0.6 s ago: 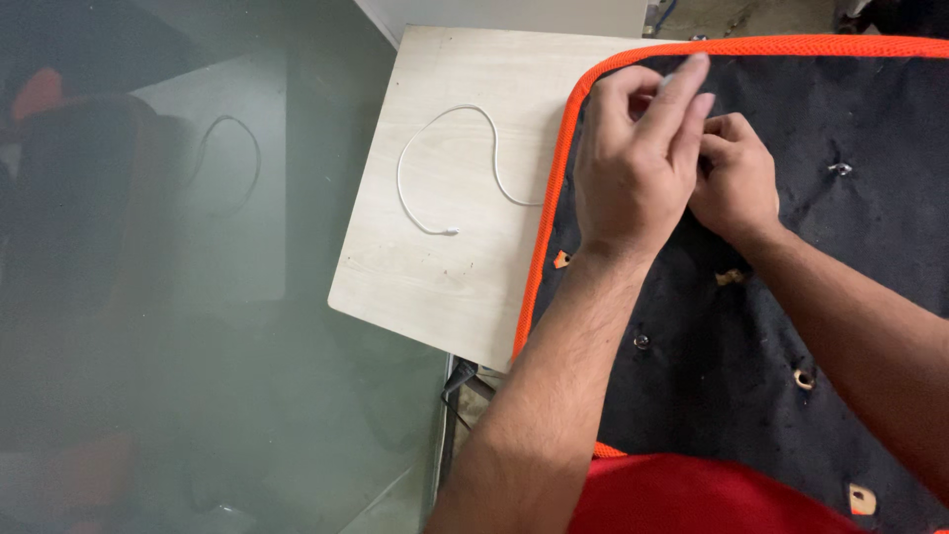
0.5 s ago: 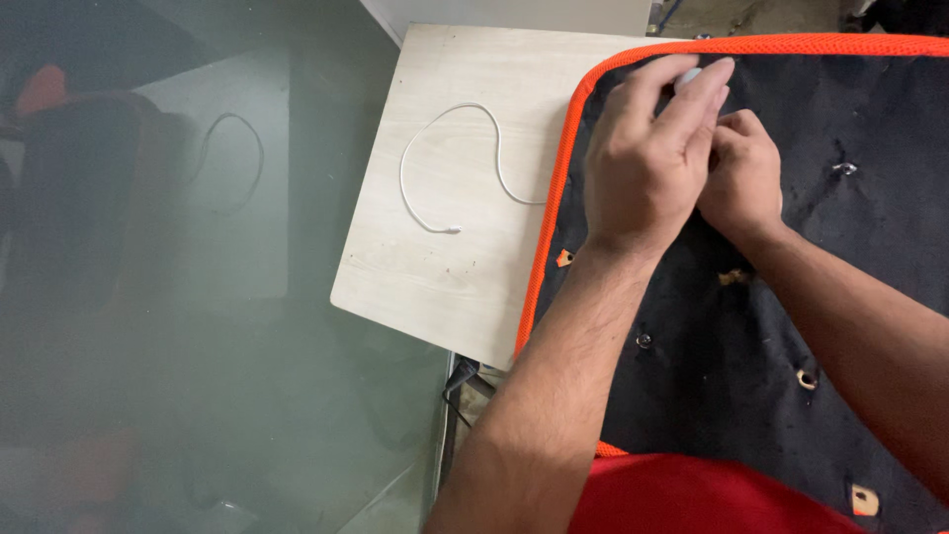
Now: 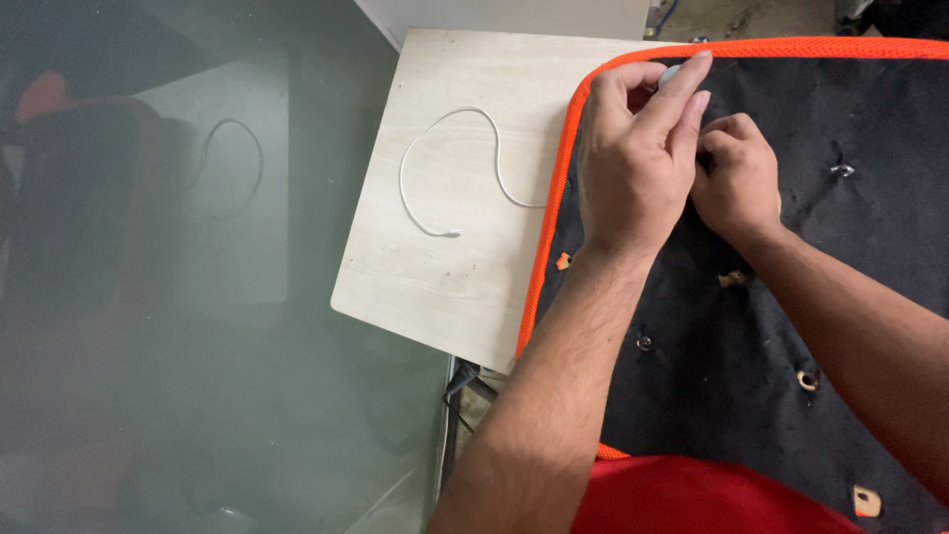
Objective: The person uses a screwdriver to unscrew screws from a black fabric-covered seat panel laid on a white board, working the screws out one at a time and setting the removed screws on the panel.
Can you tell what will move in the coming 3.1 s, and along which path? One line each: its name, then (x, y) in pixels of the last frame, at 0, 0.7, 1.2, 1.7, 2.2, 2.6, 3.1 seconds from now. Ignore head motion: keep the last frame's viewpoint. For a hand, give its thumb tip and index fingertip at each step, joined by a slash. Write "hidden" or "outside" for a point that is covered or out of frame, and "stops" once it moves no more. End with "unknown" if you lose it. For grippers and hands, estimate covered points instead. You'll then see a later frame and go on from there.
screwdriver with pale handle: (670, 80) hidden hidden hidden (725, 80) hidden hidden
left hand: (699, 102)/(701, 63) (708, 90)/(711, 47) (707, 88)/(717, 37) (697, 97)/(708, 45) (718, 109)/(729, 51) (783, 96)/(764, 59) (720, 101)/(735, 43)
right hand: (685, 156)/(692, 153) (683, 167)/(685, 144) (680, 164)/(683, 141) (680, 165)/(683, 148) (685, 153)/(697, 136) (671, 159)/(689, 126) (680, 159)/(694, 128)

